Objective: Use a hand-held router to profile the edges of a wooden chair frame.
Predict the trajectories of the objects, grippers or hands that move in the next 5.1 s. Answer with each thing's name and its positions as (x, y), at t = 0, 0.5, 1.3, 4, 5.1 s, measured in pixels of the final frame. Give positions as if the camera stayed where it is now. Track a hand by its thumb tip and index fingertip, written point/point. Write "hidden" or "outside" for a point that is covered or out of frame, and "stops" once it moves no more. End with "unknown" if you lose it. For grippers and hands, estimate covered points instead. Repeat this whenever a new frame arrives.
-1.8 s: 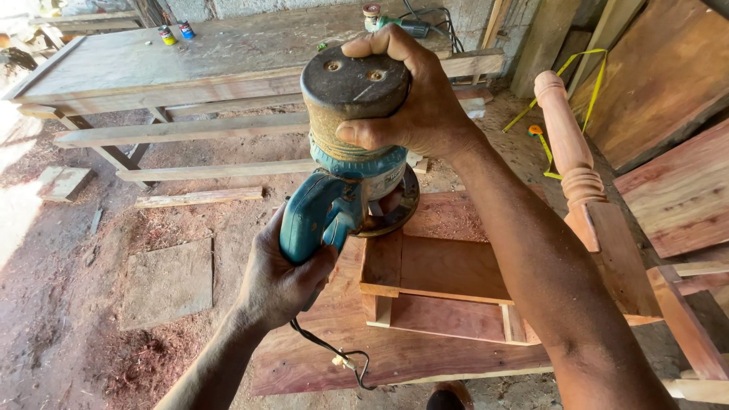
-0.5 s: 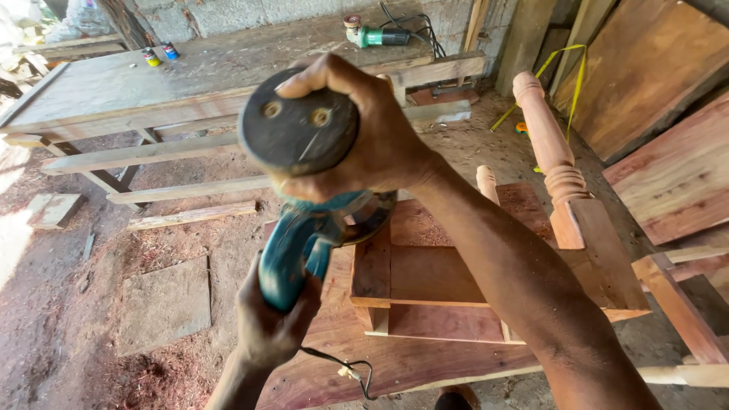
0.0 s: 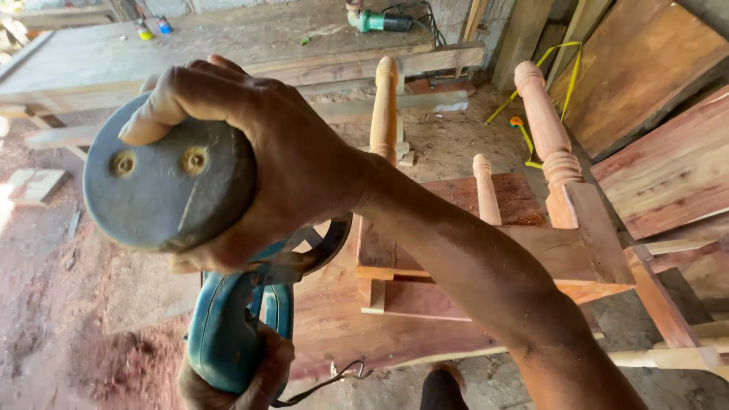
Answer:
teal hand-held router: (222, 245) (210, 282) (249, 312) (260, 201) (369, 182)
wooden chair frame with turned legs: (484, 245) (484, 245) (458, 255) (464, 259) (464, 259)
left hand: (278, 331)/(243, 268) (251, 374)/(229, 360) (271, 372)/(258, 358) (273, 331)/(263, 296) (319, 266)/(313, 249)
right hand: (204, 245)/(154, 133) (362, 188)/(396, 137) (363, 225)/(415, 159) (566, 208)/(594, 135) (360, 163)/(387, 57)

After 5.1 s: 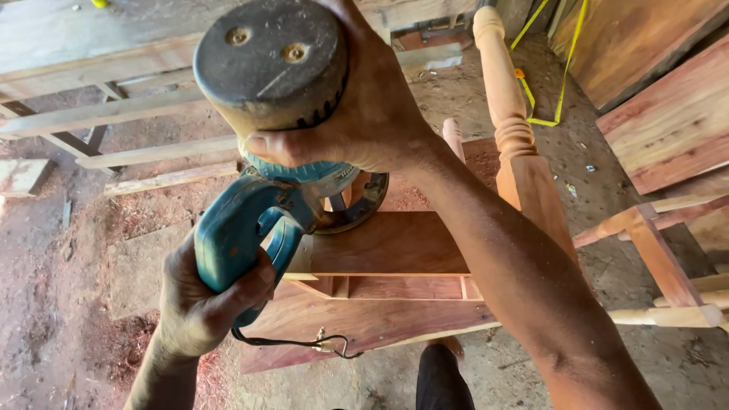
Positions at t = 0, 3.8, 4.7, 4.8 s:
teal hand-held router: (298, 171) (316, 155) (310, 170) (311, 173)
left hand: (264, 269)/(259, 250) (262, 234)/(241, 186) (265, 249)/(244, 206) (264, 253)/(244, 207)
right hand: (267, 152)/(279, 16) (294, 138)/(310, 75) (289, 153)/(317, 46) (292, 159)/(307, 50)

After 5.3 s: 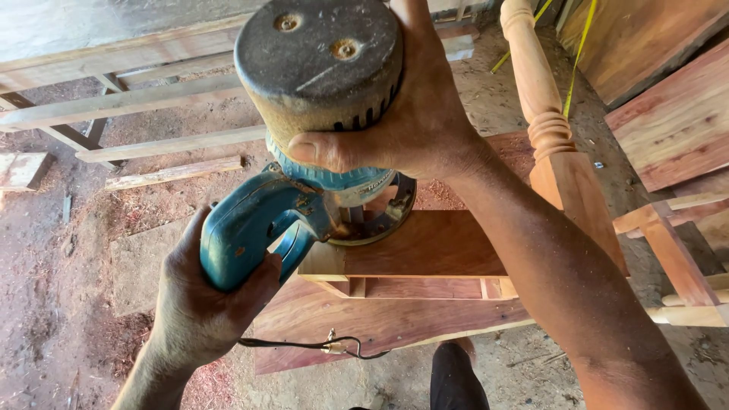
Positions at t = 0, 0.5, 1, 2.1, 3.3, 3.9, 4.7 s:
teal hand-held router: (328, 180) (326, 195) (328, 205) (348, 205) (376, 191) (413, 187) (450, 192)
left hand: (275, 262)/(254, 218) (272, 273)/(252, 236) (278, 278)/(256, 240) (294, 285)/(276, 245) (311, 284)/(297, 242) (344, 282)/(331, 245) (375, 282)/(367, 241)
right hand: (316, 161)/(354, 2) (302, 176)/(341, 19) (306, 182)/(345, 20) (332, 180)/(375, 24) (408, 92)/(400, 92) (450, 88)/(450, 89) (501, 92)/(498, 83)

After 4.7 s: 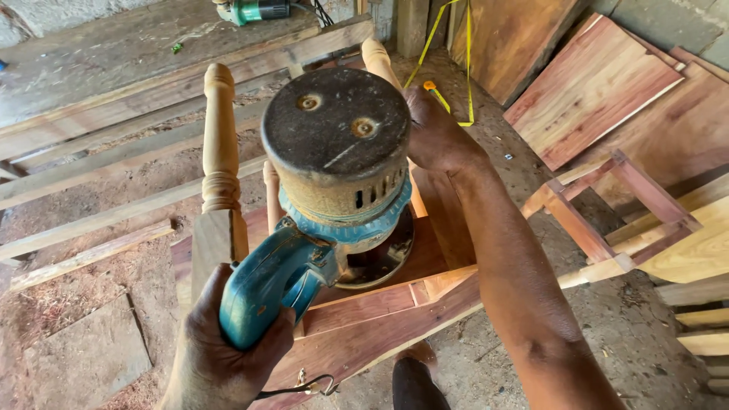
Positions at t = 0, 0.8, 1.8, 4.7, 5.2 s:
teal hand-held router: (342, 216) (379, 207) (396, 196) (340, 153) (318, 144)
left hand: (286, 315)/(271, 279) (321, 304)/(303, 279) (334, 287)/(314, 250) (301, 232)/(307, 188) (276, 230)/(282, 218)
right hand: (367, 122)/(366, 114) (397, 126)/(401, 82) (441, 119)/(456, 71) unknown

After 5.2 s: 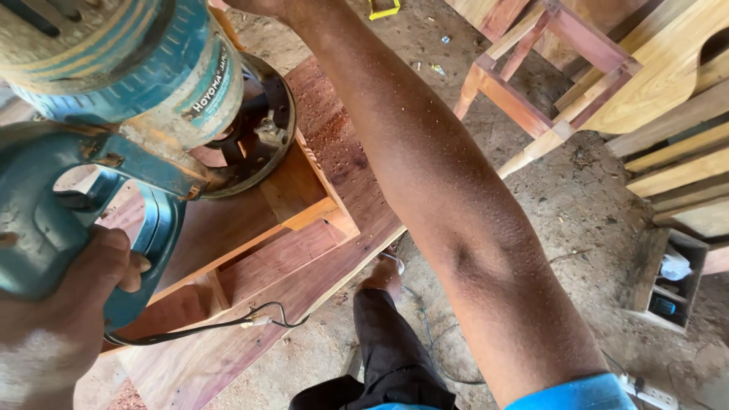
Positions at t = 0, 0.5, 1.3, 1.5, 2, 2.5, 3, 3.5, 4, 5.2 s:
teal hand-held router: (125, 91) (133, 87) (172, 79) (170, 75) (189, 81) (180, 77) (179, 76) (183, 76) (185, 74) (189, 111)
left hand: (113, 229)/(120, 209) (114, 227)/(69, 151) (137, 220)/(104, 188) (135, 224)/(87, 183) (137, 228)/(89, 166) (141, 221)/(102, 181) (141, 221)/(99, 177) (143, 223)/(100, 171) (150, 222)/(109, 171) (148, 260)/(110, 222)

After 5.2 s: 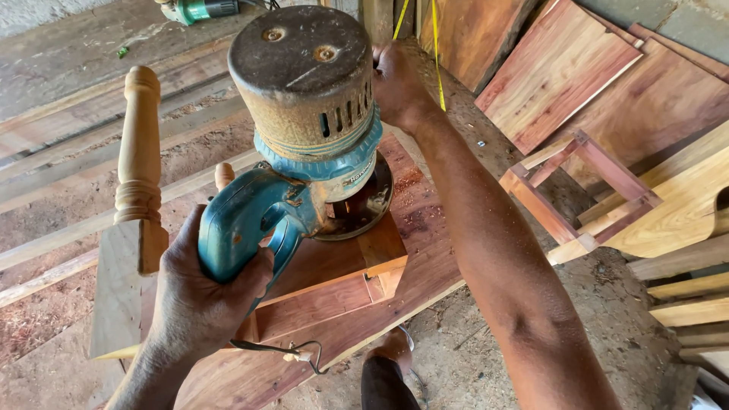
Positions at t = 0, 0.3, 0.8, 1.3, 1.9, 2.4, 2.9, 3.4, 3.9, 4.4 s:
teal hand-held router: (314, 159) (323, 173) (333, 186) (329, 194) (317, 197) (311, 210) (287, 212) (278, 218) (272, 224) (263, 231)
left hand: (265, 257)/(248, 223) (269, 268)/(251, 233) (273, 284)/(254, 228) (268, 296)/(249, 252) (259, 304)/(240, 269) (255, 315)/(235, 278) (228, 321)/(205, 284) (215, 326)/(194, 276) (206, 337)/(186, 288) (195, 346)/(176, 312)
right hand: (340, 73)/(343, 73) (360, 85)/(374, 76) (383, 88)/(396, 68) (371, 102)/(381, 76) (346, 99)/(354, 82) (344, 106)/(346, 100) (321, 106)/(326, 103) (318, 105)/(323, 113) (303, 110)/(310, 121) (296, 119)/(297, 126)

